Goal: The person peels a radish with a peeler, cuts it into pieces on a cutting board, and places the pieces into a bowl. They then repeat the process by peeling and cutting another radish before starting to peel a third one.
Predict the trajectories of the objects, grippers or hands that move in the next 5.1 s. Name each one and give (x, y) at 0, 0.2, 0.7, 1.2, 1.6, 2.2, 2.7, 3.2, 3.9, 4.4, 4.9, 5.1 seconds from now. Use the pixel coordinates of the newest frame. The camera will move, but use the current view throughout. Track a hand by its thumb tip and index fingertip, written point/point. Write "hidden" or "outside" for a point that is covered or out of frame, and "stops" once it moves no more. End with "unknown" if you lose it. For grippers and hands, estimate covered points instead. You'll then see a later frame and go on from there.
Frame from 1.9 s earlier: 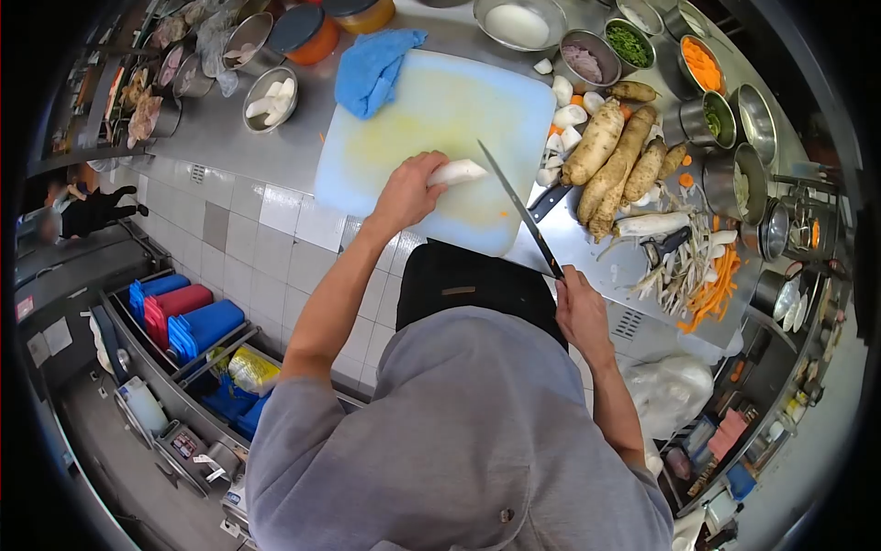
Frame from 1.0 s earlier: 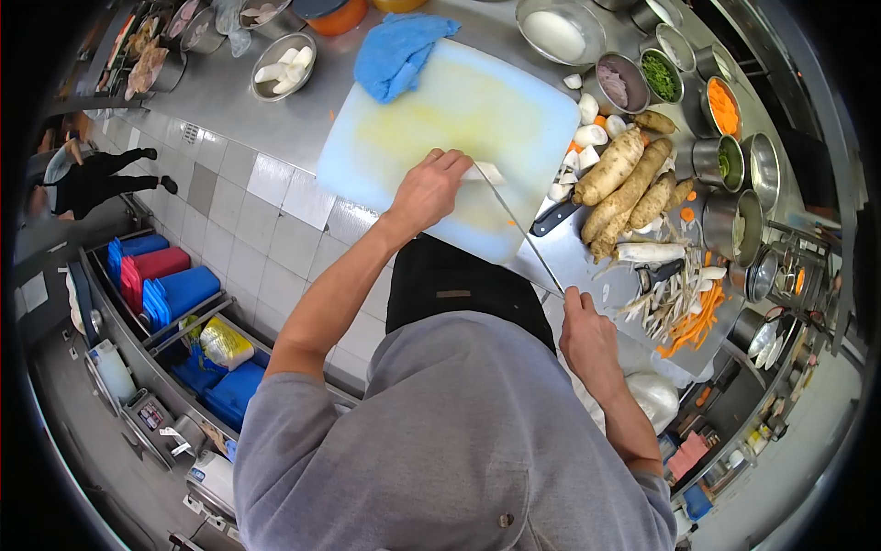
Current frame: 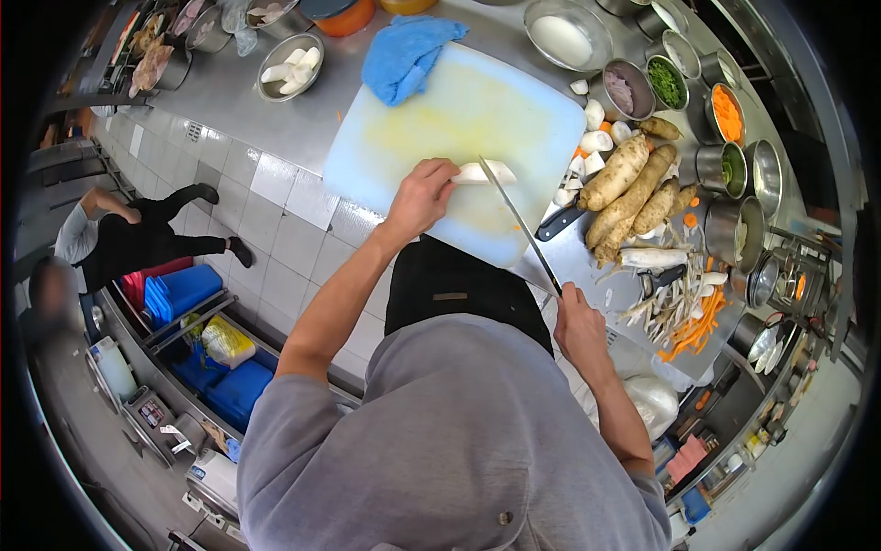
large knife with orange handle: (533, 241) (517, 243) (513, 232) (531, 263) (537, 276) (529, 258) (510, 229) (504, 213) (511, 187) stops
black Y-shaped peeler: (665, 278) (665, 278) (665, 278) (665, 278) (665, 278) (665, 278) (665, 278) (665, 278) (665, 278) (665, 278) (665, 280) (705, 311)
short peeled white radish piece: (476, 172) (474, 171) (477, 170) (496, 163) (504, 166) (400, 117) (291, 67) hidden hidden hidden hidden hidden
slender half-peeled radish: (654, 258) (654, 258) (654, 258) (654, 258) (654, 258) (654, 258) (654, 258) (654, 258) (654, 258) (654, 258) (676, 267) (680, 269)
left hand: (453, 185)/(456, 172) (451, 184)/(455, 173) (451, 184)/(454, 172) (495, 168)/(487, 147) (502, 181)/(506, 150) (395, 93)/(448, 108) (286, 51)/(289, 68) (273, 80)/(262, 73) (447, 153)/(442, 149) (637, 268)/(642, 258) (655, 274)/(664, 257) (667, 274)/(665, 258)
right hand: (562, 303)/(567, 299) (554, 306)/(557, 298) (546, 281)/(544, 266) (559, 313)/(565, 307) (565, 328)/(570, 324) (556, 315)/(563, 311) (531, 289)/(540, 288) (520, 276)/(529, 266) (610, 283)/(619, 276) (672, 301)/(679, 287) (683, 301)/(685, 286) (714, 312)/(723, 310)

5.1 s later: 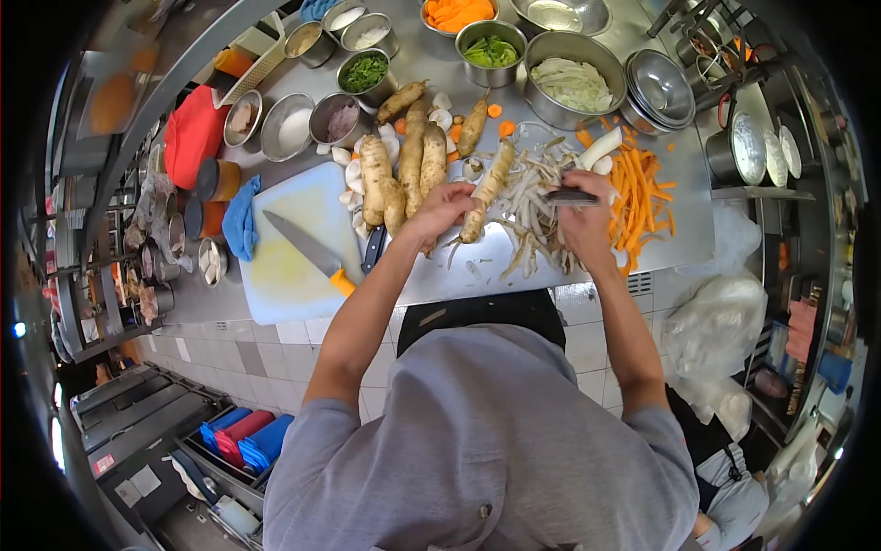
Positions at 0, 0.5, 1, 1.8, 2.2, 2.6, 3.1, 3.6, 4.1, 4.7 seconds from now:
black Y-shaped peeler: (570, 197) (536, 256) (541, 252) (524, 202) (498, 220) (554, 132) (495, 192) (510, 194) (547, 107) (537, 129)
slender half-peeled radish: (487, 191) (501, 162) stops
thick medium-length radish: (432, 160) (432, 160) (438, 158) (466, 186) (464, 183) (478, 212) (465, 190) (458, 188) (465, 205) (473, 203)
left hand: (482, 207)/(482, 192) (495, 192)/(479, 169) (438, 159)/(427, 143) (439, 171)/(466, 164) (425, 175)/(454, 161) (455, 195)/(481, 198) (439, 173)/(469, 173) (435, 174)/(465, 172) (445, 188)/(474, 191) (456, 185)/(484, 186)
right hand: (559, 193)/(566, 179) (529, 272)/(530, 264) (542, 261)/(550, 252) (502, 216)/(526, 184) (474, 236)/(508, 192) (540, 130)/(567, 118) (469, 214)/(495, 174) (482, 209)/(508, 175) (527, 113)/(550, 105) (517, 133)/(541, 119)

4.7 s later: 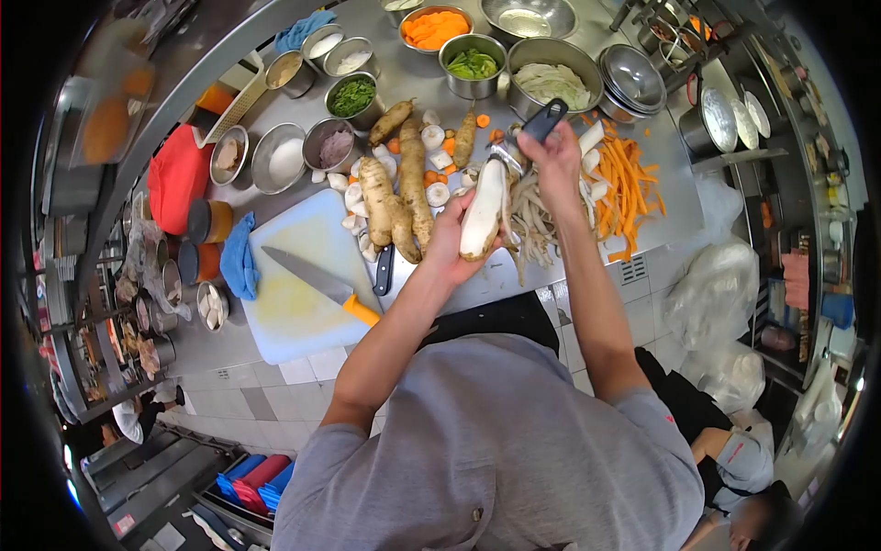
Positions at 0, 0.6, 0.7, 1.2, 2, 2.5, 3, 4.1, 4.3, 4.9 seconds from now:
black Y-shaped peeler: (533, 131) (550, 127) (573, 121) (549, 124) (578, 138) (586, 128) (592, 121) (586, 118) (559, 174) (540, 187)
thick medium-length radish: (483, 208) (484, 203) (487, 204) (490, 203) (483, 190) (486, 193) (491, 195) (498, 192) (490, 175) (484, 179)
left hand: (470, 192)/(495, 189) (473, 184)/(500, 183) (472, 184)/(500, 186) (476, 183)/(504, 187) (470, 168)/(497, 170) (469, 169)/(500, 170) (475, 168)/(506, 171) (482, 164)/(514, 163) (474, 149)/(499, 150) (470, 158)/(497, 158)
right hand: (520, 136)/(538, 121) (535, 136)/(554, 121) (551, 124)/(571, 116) (535, 133)/(555, 118) (553, 147)/(581, 126) (563, 132)/(591, 113) (567, 121)/(591, 111) (566, 120)/(593, 104) (538, 190)/(566, 154) (530, 186)/(559, 147)

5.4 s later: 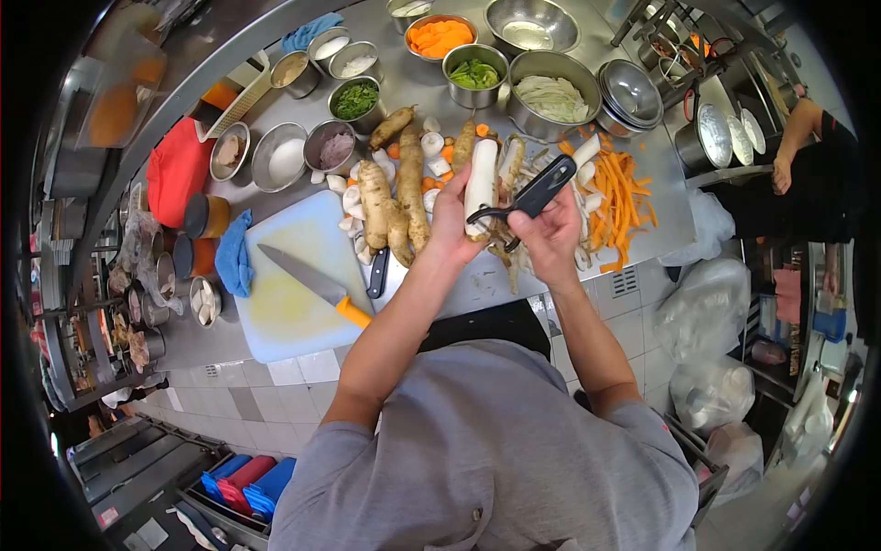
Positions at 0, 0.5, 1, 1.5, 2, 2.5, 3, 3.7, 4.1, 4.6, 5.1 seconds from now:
large knife with orange handle: (319, 285) (319, 285) (319, 285) (319, 285) (319, 285) (319, 285) (319, 285) (319, 285) (336, 293) (340, 305) (345, 318)
black Y-shaped peeler: (533, 196) (540, 189) (598, 136) (582, 182) (563, 157) (544, 181) (486, 247) (458, 235) stops
thick medium-length radish: (482, 186) (485, 187) (479, 186) (444, 168) (465, 190) (452, 195) (377, 247) (273, 325) (269, 306) (285, 306) (288, 301)
left hand: (464, 163)/(491, 164) (467, 162)/(493, 168) (458, 159)/(491, 161) (416, 143)/(452, 142) (451, 173)/(470, 159) (451, 197)/(437, 172) (378, 253)/(355, 229) (278, 329)/(265, 315) (271, 314)/(261, 296) (285, 315)/(279, 299) (297, 307)/(292, 295)
right hand: (514, 209)/(539, 170) (519, 202)/(549, 164) (587, 133)/(609, 129) (579, 179)/(590, 170) (554, 163)/(571, 140) (536, 180)/(547, 168) (488, 263)/(490, 248) (347, 338)/(345, 317) (353, 332)/(361, 316) (368, 339)/(368, 331) (379, 347)/(379, 343)

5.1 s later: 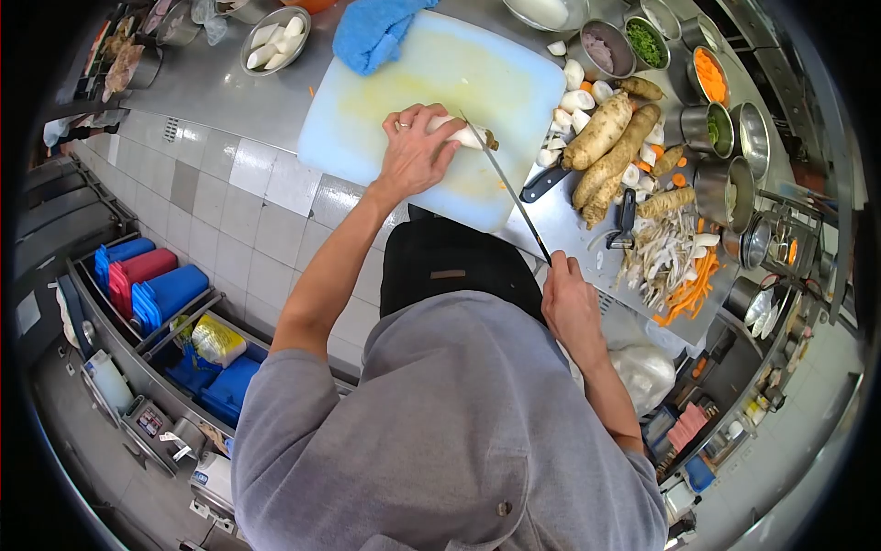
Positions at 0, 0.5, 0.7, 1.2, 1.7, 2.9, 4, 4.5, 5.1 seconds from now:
large knife with orange handle: (520, 209) (501, 179) (507, 187) (521, 207) (507, 186) (514, 194) (526, 212) (550, 186) (529, 216)
left hand: (456, 145)/(462, 127) (455, 147)/(462, 130) (441, 153)/(451, 136) (442, 143)/(459, 124) (434, 141)/(458, 124) (447, 145)/(462, 123) (450, 155)/(464, 131) (438, 158)/(444, 137) (456, 157)/(472, 134)
right hand: (553, 274)/(558, 270) (524, 235)/(526, 219) (531, 237)/(536, 227) (553, 271)/(558, 262) (535, 250)/(536, 231) (552, 257)/(553, 239) (569, 284)/(570, 269) (561, 235)/(569, 225) (568, 280)/(568, 264)

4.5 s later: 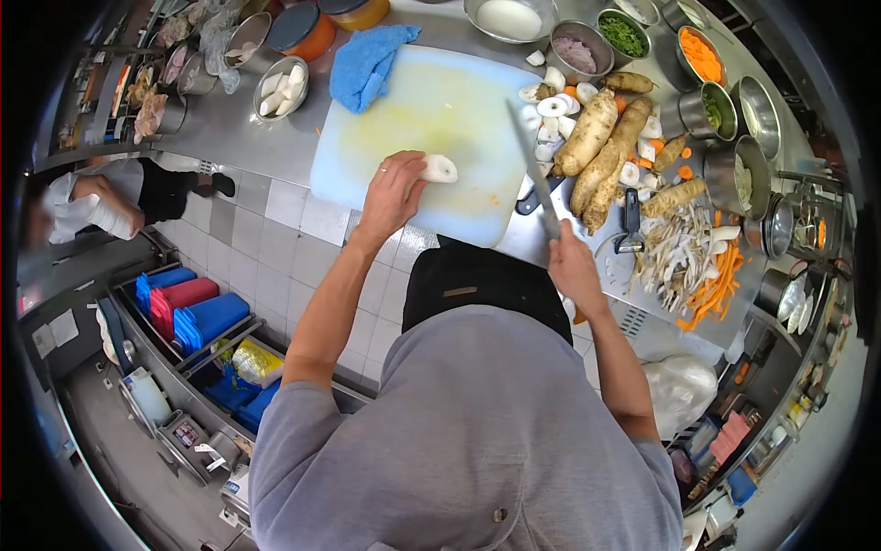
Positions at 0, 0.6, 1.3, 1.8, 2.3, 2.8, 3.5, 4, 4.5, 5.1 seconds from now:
large knife with orange handle: (542, 196) (519, 226) (558, 186) (518, 223) (547, 200) (506, 218) (500, 214) (487, 192) (562, 198) (548, 207)
thick medium-length radish: (431, 168) (443, 165) (439, 175) (447, 164) (436, 172) (442, 163) (432, 161) (427, 163) (476, 112) (518, 102)
left hand: (425, 181)/(423, 162) (442, 178)/(452, 155) (434, 189)/(430, 174) (442, 177)/(448, 155) (431, 187)/(424, 171) (439, 177)/(443, 156) (427, 175)/(429, 155) (427, 180)/(425, 154) (473, 127)/(473, 110) (508, 119)/(518, 89)
right hand: (555, 243)/(563, 231) (561, 286)/(559, 270) (572, 236)/(578, 227) (560, 289)/(559, 268) (551, 242)/(556, 229) (546, 277)/(548, 265) (558, 282)/(551, 260) (528, 238)/(524, 219) (574, 250)/(581, 241) (559, 254)/(566, 244)

